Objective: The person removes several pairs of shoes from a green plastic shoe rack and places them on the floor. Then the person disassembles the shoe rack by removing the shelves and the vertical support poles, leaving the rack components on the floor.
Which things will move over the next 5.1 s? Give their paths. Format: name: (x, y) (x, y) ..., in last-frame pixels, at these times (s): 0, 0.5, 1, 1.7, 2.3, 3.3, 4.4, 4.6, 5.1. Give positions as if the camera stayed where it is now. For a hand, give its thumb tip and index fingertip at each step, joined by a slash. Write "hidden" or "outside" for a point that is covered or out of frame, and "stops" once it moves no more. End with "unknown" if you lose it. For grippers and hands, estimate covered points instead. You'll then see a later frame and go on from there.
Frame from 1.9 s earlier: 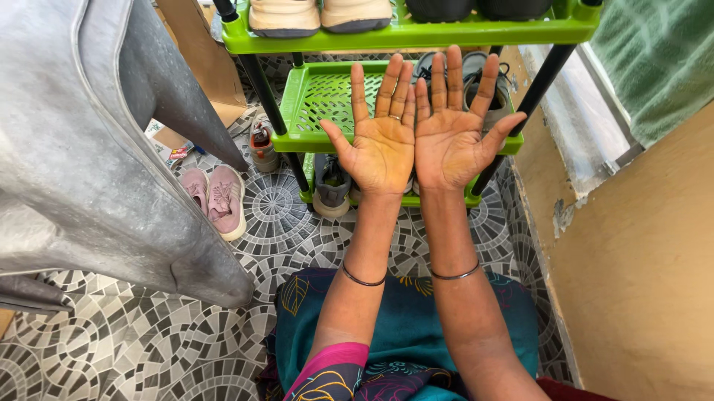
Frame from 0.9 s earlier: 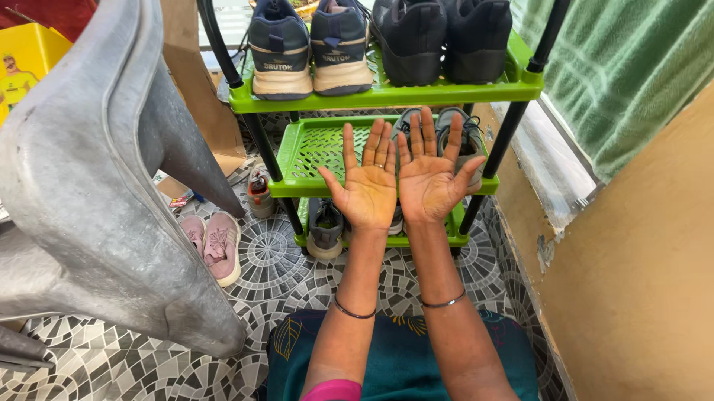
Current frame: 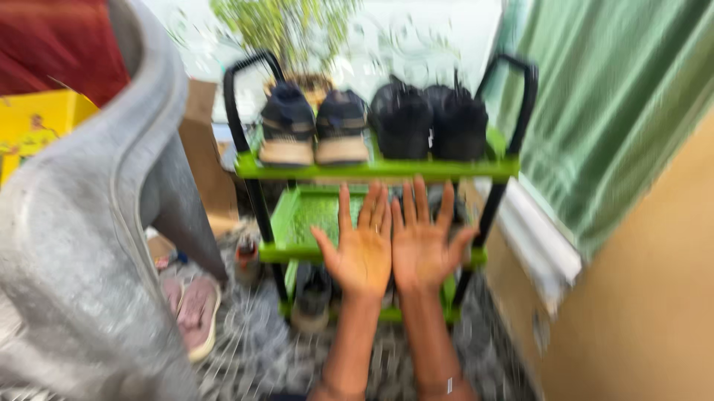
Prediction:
navy sneaker with cream sole: (287, 125) (287, 125) (287, 125) (287, 125) (283, 132) (260, 124) (190, 266) (209, 279) (234, 289)
left hand: (308, 223)/(344, 177) (294, 218)/(327, 170) (279, 219)/(312, 172) (205, 170)/(220, 139) (259, 110)/(262, 113) (241, 116)/(241, 115) (199, 309)/(174, 267) (218, 326)/(190, 284) (242, 334)/(222, 304)
right hand: (484, 223)/(453, 176) (462, 210)/(431, 166) (443, 207)/(414, 162) (347, 146)/(314, 127) (299, 112)/(289, 113) (278, 118)/(282, 104) (229, 304)/(244, 252) (244, 320)/(255, 270) (269, 332)/(270, 296)

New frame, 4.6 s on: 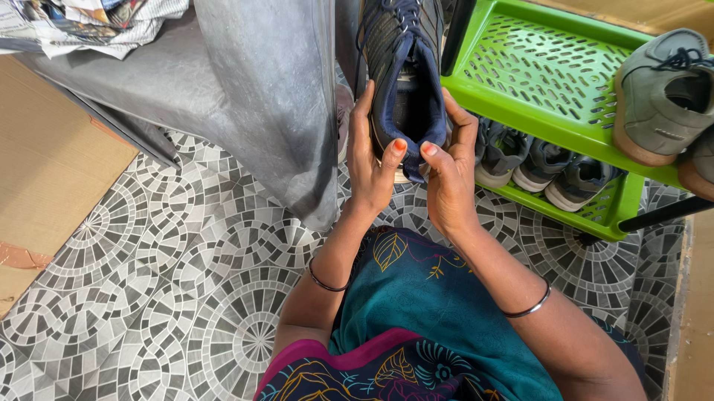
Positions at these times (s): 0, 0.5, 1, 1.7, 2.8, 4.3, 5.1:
navy sneaker with cream sole: (406, 84) (389, 109) (393, 127) (391, 134) (391, 124) (382, 154) (382, 154)
left hand: (401, 144)/(366, 85) (389, 161)/(366, 123) (394, 167)/(376, 140) (391, 167)/(377, 144) (392, 166)/(375, 155) (499, 129)/(486, 97) outside
right hand: (426, 148)/(444, 92) (408, 168)/(416, 133) (408, 176)/(412, 152) (405, 176)/(411, 155) (406, 165)/(409, 158) (501, 129)/(488, 103) outside

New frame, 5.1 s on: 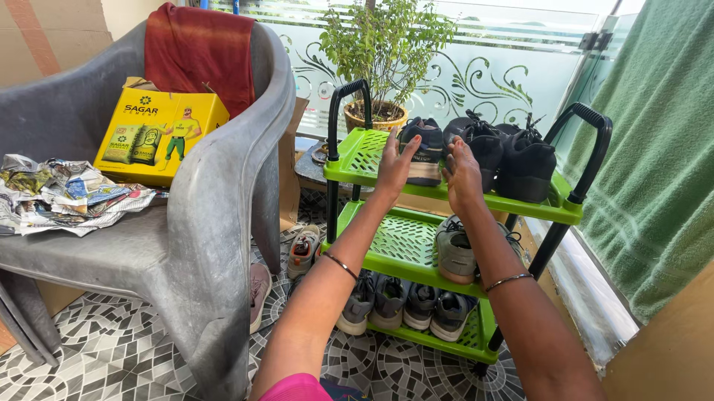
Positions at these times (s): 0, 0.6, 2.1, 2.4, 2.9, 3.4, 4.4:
navy sneaker with cream sole: (422, 149) (426, 154) (389, 229) (355, 273) (311, 292) (303, 290) (306, 302)
left hand: (418, 138)/(394, 127) (424, 143)/(407, 131) (389, 262)/(370, 234) (363, 331)/(340, 298) (324, 329)/(302, 313) (316, 318)/(294, 304) (305, 331)/(285, 323)
right hand: (461, 144)/(456, 137) (451, 145)/(437, 142) (406, 261)/(417, 227) (373, 329)/(388, 286) (316, 321)/(329, 301) (305, 308)/(315, 294) (298, 325)/(310, 315)

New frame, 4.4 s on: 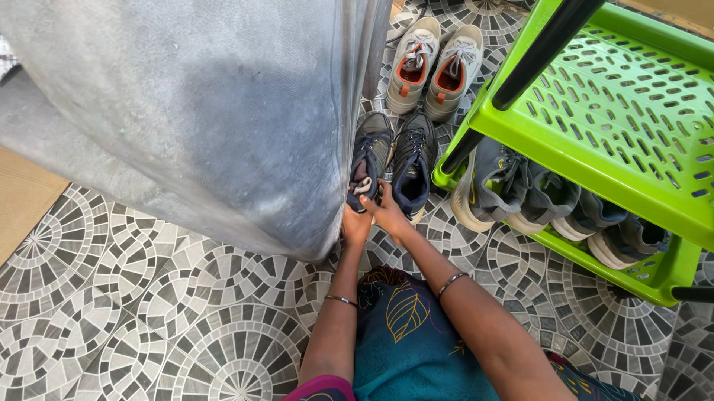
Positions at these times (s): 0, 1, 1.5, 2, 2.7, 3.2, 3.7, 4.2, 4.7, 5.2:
navy sneaker with cream sole: (369, 159) (334, 165) (351, 166) stops
green plastic shoe rack: (625, 123) (625, 123) (625, 123) (674, 138) (669, 114) (708, 132) stops
left hand: (368, 198)/(343, 185) (363, 207)/(319, 193) (546, 305)/(532, 254) (609, 166)/(553, 116) (519, 126)/(474, 73) outside outside outside outside outside
right hand: (362, 197)/(376, 179) (380, 224)/(382, 196) (553, 324)/(554, 276) outside outside outside outside outside outside outside

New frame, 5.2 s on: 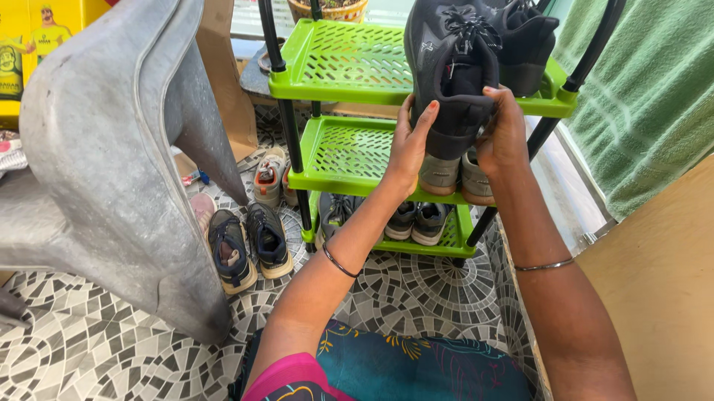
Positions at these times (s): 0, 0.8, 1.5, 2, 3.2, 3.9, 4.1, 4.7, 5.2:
black sneaker with speckled laces: (452, 72) (360, 199) (248, 315) (150, 394) (145, 400) outside stops
black sneaker with speckled laces: (522, 42) hidden hidden hidden hidden hidden hidden (484, 50) (480, 39)
left hand: (434, 104)/(424, 91) (354, 278)/(325, 226) outside/(219, 367) outside outside (215, 345)/(192, 328) (278, 288)/(260, 257) (502, 95)/(465, 47) (501, 66)/(484, 23)
right hand: (494, 90)/(481, 86) (389, 267)/(385, 218) (297, 386)/(285, 322) outside/(205, 375) outside/(194, 379) (230, 344)/(219, 320) (279, 290)/(268, 257) (510, 90)/(531, 48) (500, 80)/(528, 33)

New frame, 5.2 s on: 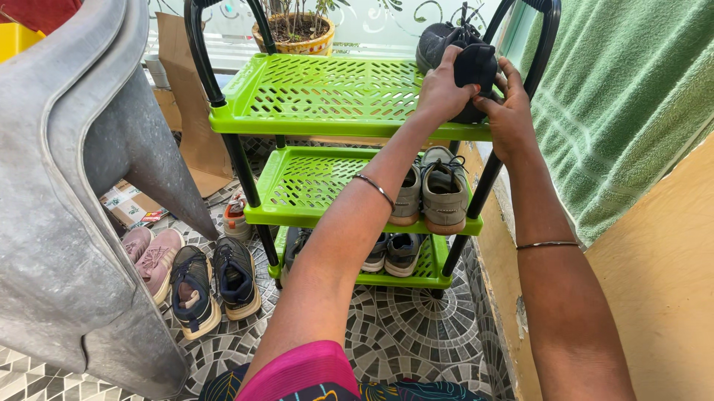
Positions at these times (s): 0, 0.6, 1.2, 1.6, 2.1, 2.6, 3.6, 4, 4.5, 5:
black sneaker with speckled laces: (460, 67) (463, 78) (405, 143) (300, 230) outside outside outside outside outside outside
left hand: (477, 89)/(460, 51) (477, 104)/(464, 64) (424, 227)/(410, 193) (327, 331)/(286, 290) outside outside outside outside outside outside
right hand: (476, 100)/(500, 59) (496, 88)/(490, 76) (436, 180)/(447, 140) (353, 287)/(351, 219) outside/(159, 390) outside/(148, 397) outside outside outside outside

